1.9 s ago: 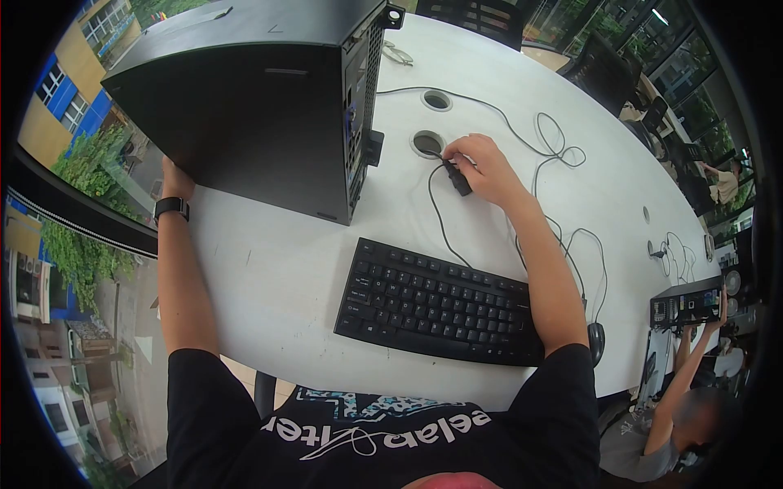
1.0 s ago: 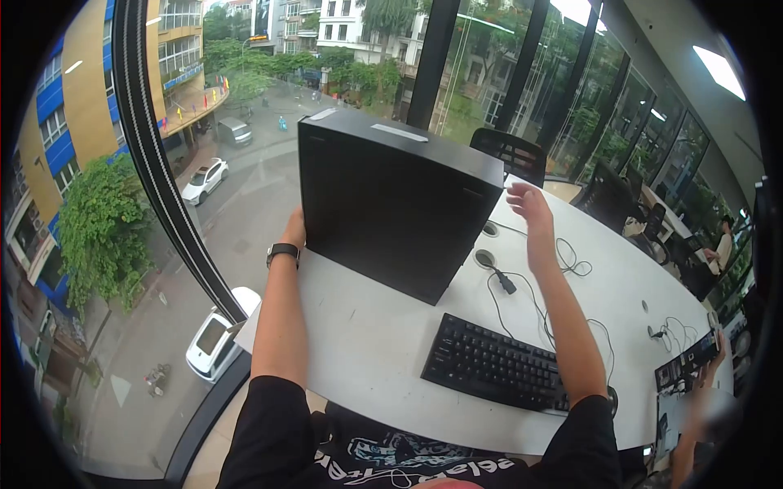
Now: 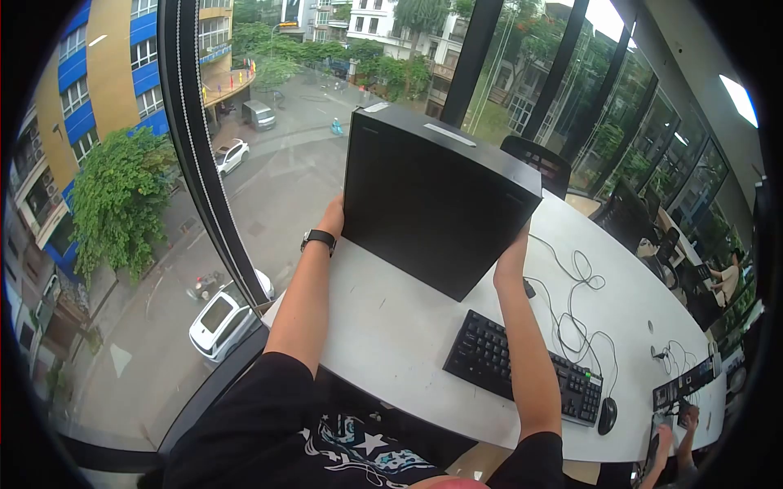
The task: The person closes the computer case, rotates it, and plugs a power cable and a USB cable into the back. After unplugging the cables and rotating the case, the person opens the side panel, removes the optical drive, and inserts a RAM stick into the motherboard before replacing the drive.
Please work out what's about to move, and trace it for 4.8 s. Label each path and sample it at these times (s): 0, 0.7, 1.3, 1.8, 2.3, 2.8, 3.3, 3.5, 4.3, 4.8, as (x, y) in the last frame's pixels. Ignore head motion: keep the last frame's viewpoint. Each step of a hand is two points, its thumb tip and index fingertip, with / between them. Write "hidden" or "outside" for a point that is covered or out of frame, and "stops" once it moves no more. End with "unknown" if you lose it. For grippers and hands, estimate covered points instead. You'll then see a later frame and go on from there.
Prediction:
black desktop computer case: (434, 202) (435, 203) (435, 212) (412, 214) (411, 214) (417, 201) (413, 211) (413, 215) (422, 227) (424, 219)
computer case side panel: hidden hidden hidden hidden hidden hidden (369, 202) (369, 205) (391, 230) (395, 223)
left hand: (352, 193)/(367, 197) (351, 188)/(370, 193) (358, 194)/(375, 207) (350, 240)/(370, 245) (392, 194)/(415, 204) (411, 181)/(431, 193) (368, 179)/(388, 190) (368, 179)/(389, 187) (348, 185)/(366, 189) (346, 188)/(363, 191)
right hand: (531, 214)/(508, 202) (543, 203)/(528, 189) (537, 206)/(518, 198) (501, 173)/(485, 169) (449, 212)/(471, 192) (341, 264)/(343, 246) (361, 299)/(355, 286) (351, 309)/(351, 300) (433, 325)/(491, 283) (404, 300)/(472, 259)

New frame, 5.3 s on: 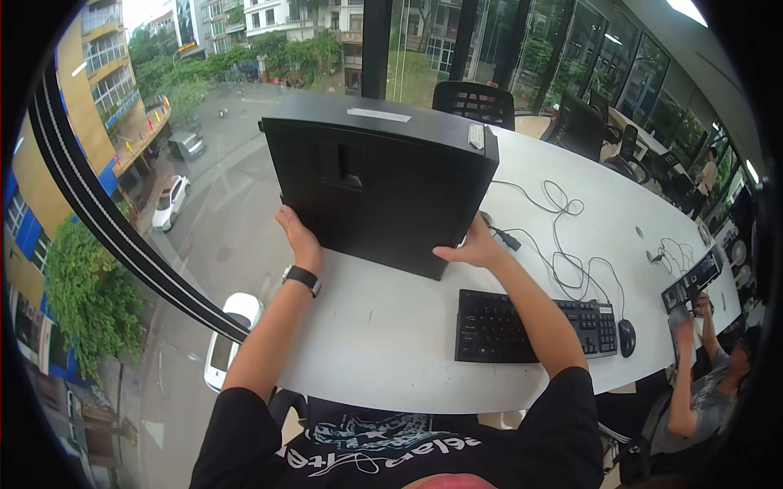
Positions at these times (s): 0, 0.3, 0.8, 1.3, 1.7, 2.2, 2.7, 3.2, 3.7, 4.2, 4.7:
black desktop computer case: (379, 186) (388, 178) (392, 180) (395, 178) (394, 178) (395, 178) (411, 176) (405, 176) stops
computer case side panel: (373, 196) (384, 190) (389, 190) (390, 190) (389, 190) (391, 191) (406, 189) (402, 190) stops
left hand: (284, 207)/(291, 200) (297, 206)/(302, 203) (302, 195)/(305, 187) (317, 198)/(300, 179) (320, 198)/(308, 180) (327, 171)/(277, 140) (369, 156)/(333, 107) (355, 159)/(334, 108) stops
right hand: (436, 253)/(456, 186) (452, 241)/(466, 175) (453, 240)/(465, 193) (455, 241)/(465, 196) (455, 239)/(465, 193) (456, 240)/(464, 194) (457, 242)/(463, 199) (459, 243)/(460, 207) stops

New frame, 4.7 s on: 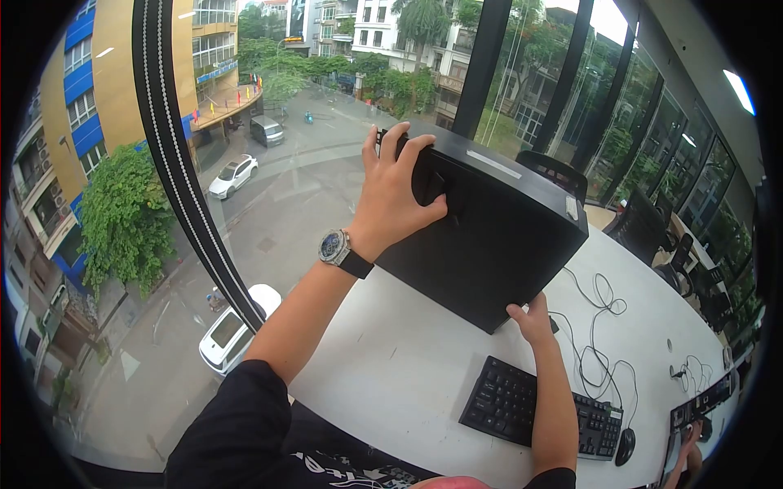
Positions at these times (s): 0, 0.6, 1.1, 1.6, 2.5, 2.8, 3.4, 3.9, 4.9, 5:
computer case side panel: (469, 238) (470, 238) (469, 240) (468, 237) (464, 253) (450, 298) (398, 353) (397, 350) (395, 368) (395, 368)
left hand: (436, 196)/(431, 141) (437, 197)/(418, 134) (435, 197)/(419, 133) (435, 198)/(418, 134) (423, 215)/(432, 151) (399, 282)/(439, 211) (328, 400)/(394, 352) (330, 415)/(387, 359) (480, 242)/(462, 210) (491, 245)/(471, 212)
right hand: (505, 307)/(515, 282) (504, 308)/(515, 282) (504, 308)/(514, 282) (503, 309)/(515, 281) (519, 306)/(520, 275) (518, 304)/(522, 273) (517, 304)/(530, 263) stops

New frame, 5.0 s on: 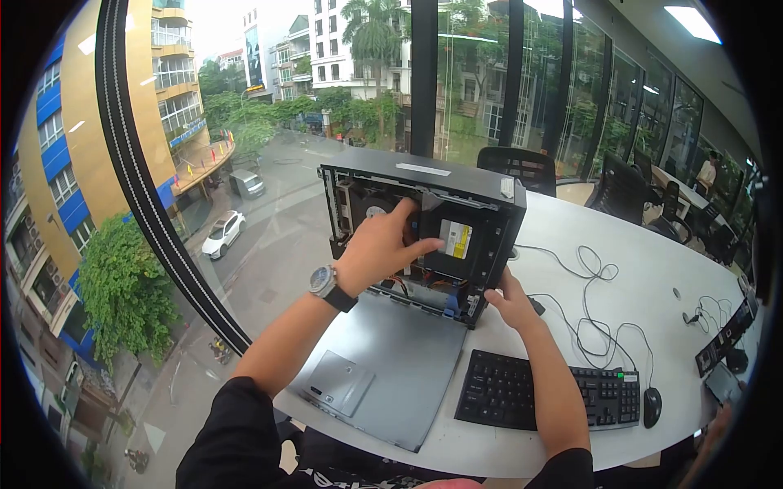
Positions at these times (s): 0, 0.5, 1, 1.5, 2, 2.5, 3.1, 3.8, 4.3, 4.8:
black optical drive with yellow label: (454, 241) (439, 244) (424, 346) (417, 349) (399, 358) stops
silver metal drive cage with blue handle: hidden hidden (456, 240) (456, 240) (456, 240) (456, 240) (465, 240) (464, 242) (447, 276) (421, 348)
left hand: (435, 243)/(413, 218) (419, 250)/(394, 227) (407, 342)/(392, 334) (403, 340)/(377, 338) (386, 274)/(374, 259) (364, 291)/(349, 281) (492, 182)/(466, 168) stops

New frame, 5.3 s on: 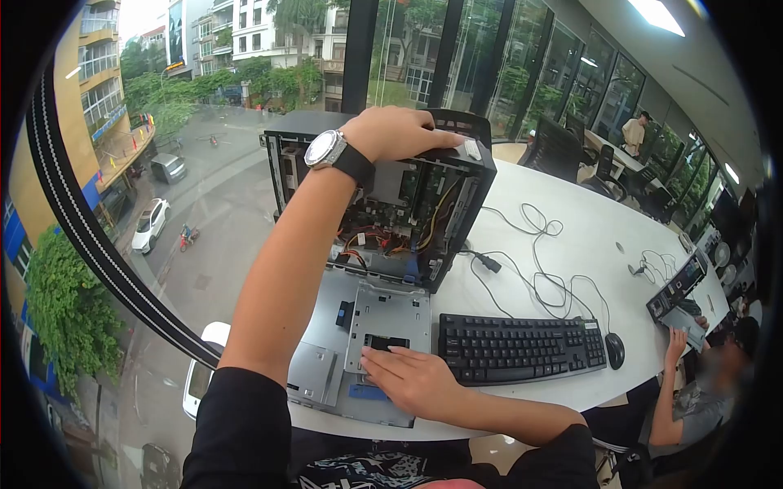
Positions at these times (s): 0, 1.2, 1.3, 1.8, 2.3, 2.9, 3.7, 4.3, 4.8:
black desktop computer case: (385, 198) (379, 205) (382, 202) (369, 213) (363, 202) (374, 210) (390, 183) (373, 187) (373, 187)
silver metal drive cage with blue handle: (390, 335) (380, 348) stops
left hand: (460, 143)/(424, 130) (434, 130)/(428, 127) (420, 132)/(418, 128) (430, 157)/(414, 149) (419, 182)/(425, 142) (421, 185)/(431, 142) (417, 173)/(423, 154) (423, 203)/(403, 206) (422, 201)/(404, 206)
right hand: (378, 378)/(369, 360) (446, 183)/(453, 155) (439, 165)/(445, 135) (447, 158)/(452, 140) (455, 155)/(453, 144) (454, 151)/(454, 152) (431, 156)/(432, 156) (401, 231)/(389, 230) (405, 218)/(395, 217)

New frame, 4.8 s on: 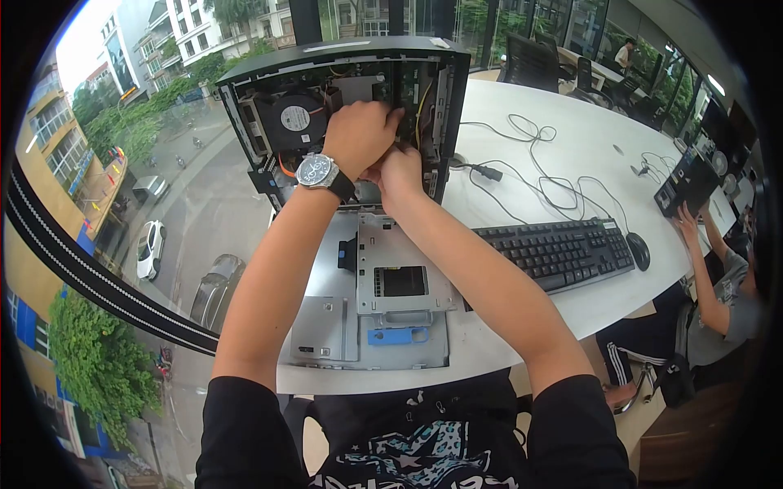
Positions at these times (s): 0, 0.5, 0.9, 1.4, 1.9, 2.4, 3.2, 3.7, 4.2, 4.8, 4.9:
left hand: (399, 112)/(381, 124) (400, 112)/(383, 125) (394, 118)/(383, 120) (393, 111)/(384, 114) (390, 110)/(381, 112) (392, 111)/(381, 115) (394, 112)/(387, 114) (397, 110)/(386, 117) (383, 126)/(366, 139) (399, 211)/(402, 248) (403, 209)/(408, 247)
right hand: (386, 137)/(375, 139) (391, 140)/(381, 139) (396, 141)/(386, 136) (394, 142)/(390, 133) (390, 144)/(391, 134) (392, 143)/(391, 135) (393, 149)/(393, 142) (392, 144)/(388, 140) (399, 180)/(402, 168) (421, 255)/(428, 215) (426, 250)/(432, 214)

